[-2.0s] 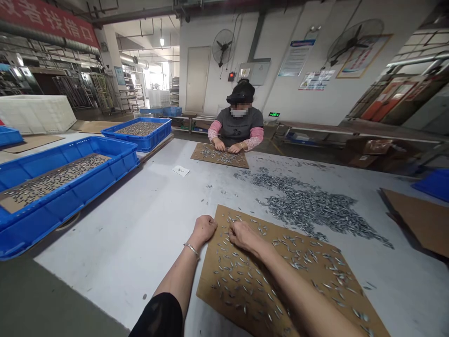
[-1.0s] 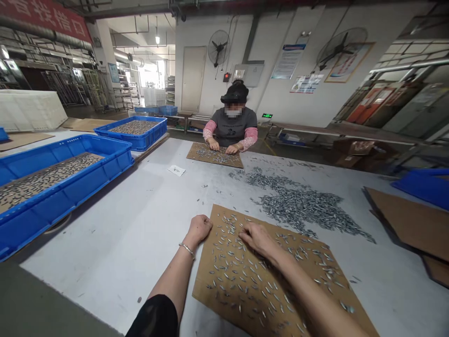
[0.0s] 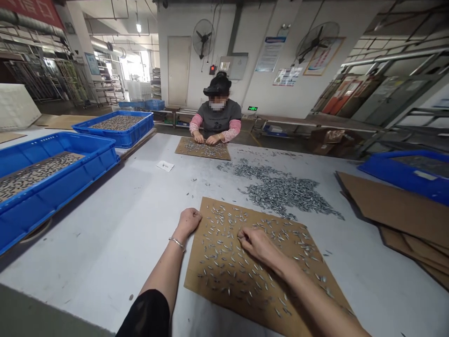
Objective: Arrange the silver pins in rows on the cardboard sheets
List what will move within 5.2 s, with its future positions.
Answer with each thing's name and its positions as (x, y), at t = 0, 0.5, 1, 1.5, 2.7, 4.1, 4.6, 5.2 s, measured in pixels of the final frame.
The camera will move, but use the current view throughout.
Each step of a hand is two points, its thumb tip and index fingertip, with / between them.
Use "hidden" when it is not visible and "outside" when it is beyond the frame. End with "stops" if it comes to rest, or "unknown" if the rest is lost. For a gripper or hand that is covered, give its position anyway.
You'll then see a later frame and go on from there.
left hand: (199, 216)/(200, 220) (199, 216)/(200, 220) (199, 216)/(201, 220) (199, 216)/(201, 220) (199, 214)/(198, 218) (213, 215)/(213, 218) (209, 210)/(208, 211) (207, 200)/(201, 206)
right hand: (244, 238)/(242, 241) (229, 233)/(230, 238) (226, 235)/(229, 241) (220, 232)/(223, 239) (249, 249)/(250, 258) (227, 218)/(223, 222) (219, 217)/(221, 223) (211, 211)/(208, 213)

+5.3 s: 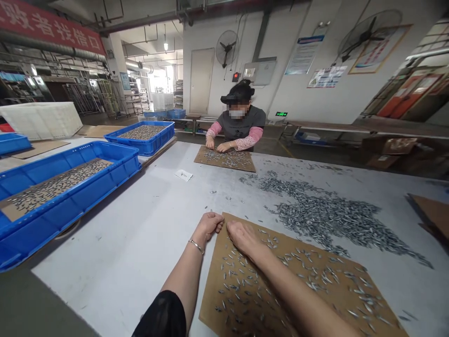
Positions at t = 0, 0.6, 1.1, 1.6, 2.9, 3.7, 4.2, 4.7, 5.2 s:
right hand: (232, 230)/(229, 232) (240, 229)/(242, 236) (236, 224)/(238, 230) (237, 224)/(239, 230) (241, 218)/(240, 221) (242, 223)/(241, 227) (246, 234)/(246, 238) (242, 221)/(242, 225) (244, 227)/(244, 231)

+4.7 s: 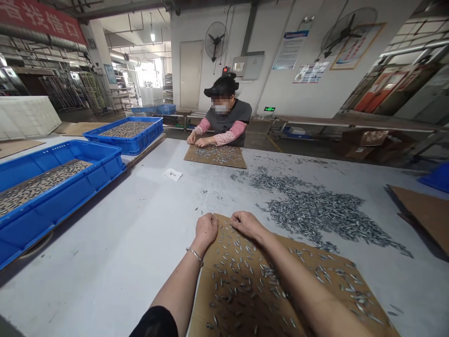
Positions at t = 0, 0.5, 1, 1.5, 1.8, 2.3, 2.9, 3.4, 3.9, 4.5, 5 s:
right hand: (233, 222)/(233, 226) (235, 228)/(235, 232) (232, 230)/(233, 235) (228, 230)/(230, 236) (249, 233)/(251, 239) (251, 245)/(251, 251) (248, 242)/(245, 247) (237, 230)/(238, 235) (238, 225)/(238, 229) (243, 229)/(243, 233) (242, 232)/(242, 238)

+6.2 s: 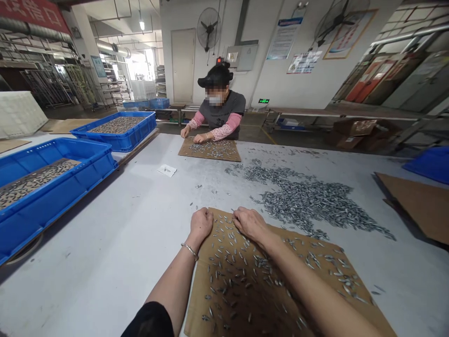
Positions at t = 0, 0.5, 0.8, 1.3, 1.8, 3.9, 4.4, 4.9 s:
right hand: (235, 218)/(235, 222) (240, 235)/(243, 243) (242, 240)/(246, 246) (232, 233)/(233, 239) (234, 231)/(235, 238) unknown

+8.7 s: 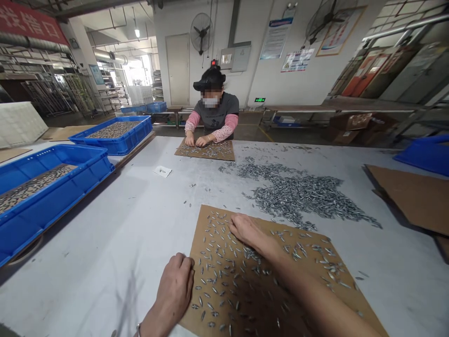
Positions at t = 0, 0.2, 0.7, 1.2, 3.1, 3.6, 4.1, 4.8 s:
brown cardboard sheet with silver pins: (263, 274) (263, 274) (263, 274) (263, 274) (260, 289) (226, 296) (221, 303) (221, 303)
left hand: (189, 268)/(194, 271) (190, 268)/(195, 271) (190, 267)/(194, 270) (189, 262)/(191, 268) (172, 262)/(175, 264) (135, 278)/(138, 283) (163, 278)/(166, 282) (199, 277)/(197, 283)
right hand: (233, 225)/(235, 231) (233, 224)/(234, 230) (233, 215)/(233, 219) unknown

